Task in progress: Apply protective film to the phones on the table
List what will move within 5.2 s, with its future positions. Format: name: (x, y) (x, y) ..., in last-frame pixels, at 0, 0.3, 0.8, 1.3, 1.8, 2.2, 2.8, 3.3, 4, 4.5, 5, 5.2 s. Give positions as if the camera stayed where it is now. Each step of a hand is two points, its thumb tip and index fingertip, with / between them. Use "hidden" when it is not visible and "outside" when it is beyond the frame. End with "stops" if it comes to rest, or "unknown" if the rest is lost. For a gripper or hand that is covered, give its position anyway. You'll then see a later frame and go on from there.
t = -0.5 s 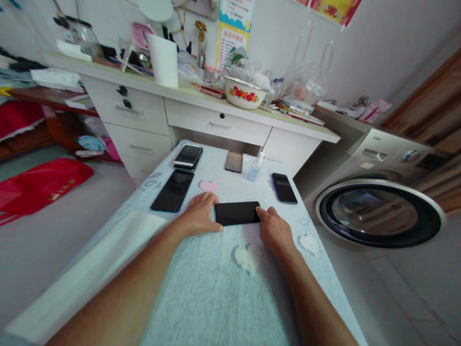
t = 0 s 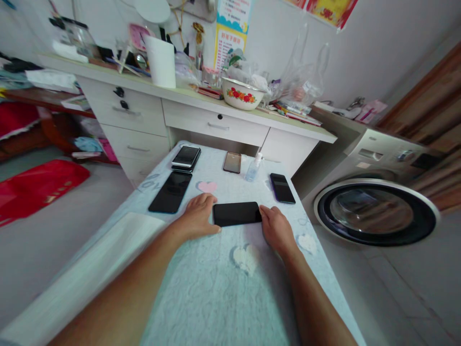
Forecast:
small orange cleaning cloth: (255, 209) (253, 208) (253, 211) (259, 208) (265, 220) (261, 222) (261, 228) (255, 225) (247, 218) (247, 216) (257, 211) (259, 209)
left hand: (217, 228)/(217, 206) (231, 220)/(233, 211) (256, 245)/(261, 239) (250, 253)/(267, 230) (256, 242)/(265, 233) (250, 233)/(259, 212) (247, 229)/(255, 213) (248, 221)/(249, 213) (246, 221)/(249, 207) (245, 220)/(246, 205) (257, 234)/(262, 233) (258, 237)/(265, 234)
right hand: (262, 211)/(258, 210) (257, 210)/(251, 202) (258, 210)/(252, 203) (262, 208)/(259, 205) (264, 208)/(262, 205) (261, 210)/(257, 205) (260, 212)/(255, 206) (255, 217)/(249, 213) (252, 220)/(241, 215) (255, 216)/(244, 213) (261, 209)/(255, 205) (264, 207)/(258, 206)

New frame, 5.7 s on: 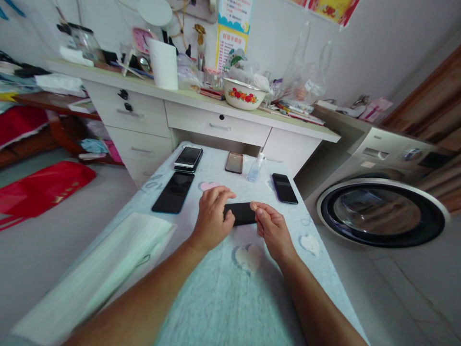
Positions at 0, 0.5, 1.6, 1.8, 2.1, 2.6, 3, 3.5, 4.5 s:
small orange cleaning cloth: (254, 207) (227, 217) (229, 216) (232, 216) (233, 216) (232, 215) (231, 216) (232, 212) (232, 213)
left hand: (228, 213)/(235, 200) (226, 232)/(220, 207) (230, 225)/(229, 210) (233, 221)/(230, 217) (230, 217)/(232, 216) (229, 212)/(229, 214) (229, 212)/(228, 216) (219, 204)/(221, 203) (228, 213)/(231, 207)
right hand: (256, 209)/(251, 206) (230, 218)/(223, 218) (234, 217)/(226, 215) (235, 216)/(228, 214) (233, 219)/(227, 215) (234, 217)/(228, 216) (233, 219)/(227, 220) (234, 217)/(228, 217) (236, 216)/(232, 208)

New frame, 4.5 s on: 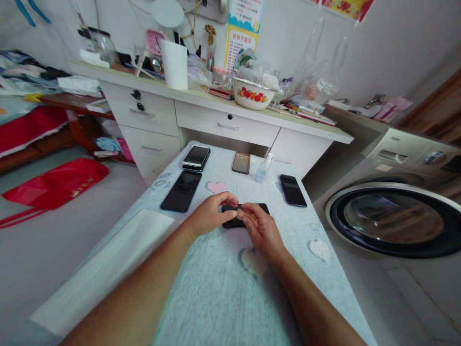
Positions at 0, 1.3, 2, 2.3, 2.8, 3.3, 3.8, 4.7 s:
small orange cleaning cloth: (240, 213) (246, 217) (249, 215) (250, 217) (246, 217) (239, 218) stops
left hand: (236, 214)/(238, 207) (240, 219)/(238, 217) (242, 219)/(239, 210) (241, 218)/(239, 213) (242, 220)/(240, 213) (241, 216)/(237, 215) (236, 209)/(234, 209) (218, 204)/(223, 201)
right hand: (244, 218)/(240, 209) (247, 215)/(242, 216) (245, 218)/(243, 215) (242, 222)/(245, 207) (243, 218)/(241, 217) (242, 222)/(233, 218) (243, 219)/(234, 216) (239, 220)/(233, 220)

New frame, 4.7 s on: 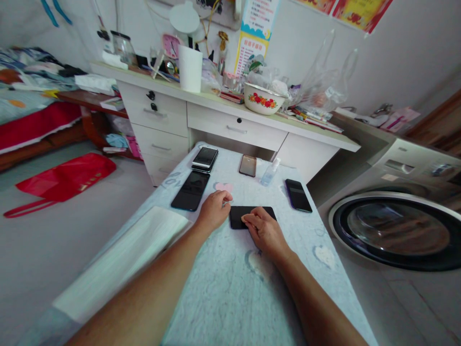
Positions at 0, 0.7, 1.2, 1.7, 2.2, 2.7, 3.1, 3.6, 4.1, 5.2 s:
small orange cleaning cloth: (244, 219) (258, 211) (243, 217) (240, 221) (252, 209) (241, 208) (235, 209) (233, 206) (233, 210) (233, 211)
left hand: (226, 205)/(232, 203) (236, 234)/(234, 207) stops
right hand: (247, 222)/(241, 221) (260, 211)/(256, 212) (246, 218)/(241, 220) (243, 224)/(237, 224) (253, 208)/(250, 212) (242, 208)/(239, 211) (237, 211)/(233, 213) (235, 207)/(232, 210) (235, 212)/(232, 216) (235, 213)/(231, 215)

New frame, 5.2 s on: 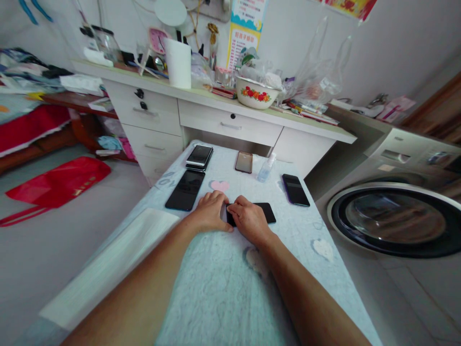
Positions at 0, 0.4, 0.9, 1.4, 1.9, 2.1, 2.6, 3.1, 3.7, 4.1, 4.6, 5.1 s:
small orange cleaning cloth: (229, 209) (231, 206) (230, 205) (229, 204) (229, 206) (229, 204) (233, 204) (234, 204) (246, 204) (257, 203) (266, 204) (268, 203)
right hand: (231, 211)/(227, 212) (232, 207)/(229, 208) (232, 206)/(229, 208) (230, 205)/(229, 207) (229, 208)/(228, 211) (231, 205)/(229, 207) (235, 205)/(233, 207) (235, 204)/(233, 207) (246, 204)/(245, 208) (258, 202)/(256, 206) (266, 202)/(263, 205) (270, 202)/(266, 205)

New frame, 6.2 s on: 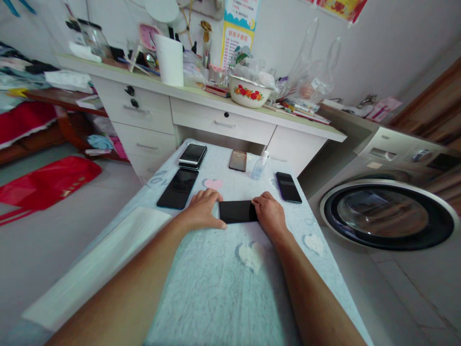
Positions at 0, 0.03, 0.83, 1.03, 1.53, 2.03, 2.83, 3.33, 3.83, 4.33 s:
small orange cleaning cloth: (254, 202) (254, 202) (241, 202) (235, 204) (231, 205) (242, 203) (232, 203) (225, 203) (222, 206) (221, 203)
right hand: (255, 201)/(252, 204) (256, 201)/(253, 204) (242, 202)/(240, 206) (237, 204)/(235, 208) (232, 206)/(230, 209) (244, 202)/(241, 205) (232, 202)/(232, 207) (226, 204)/(226, 208) (225, 208)/(221, 210) (224, 205)/(221, 206)

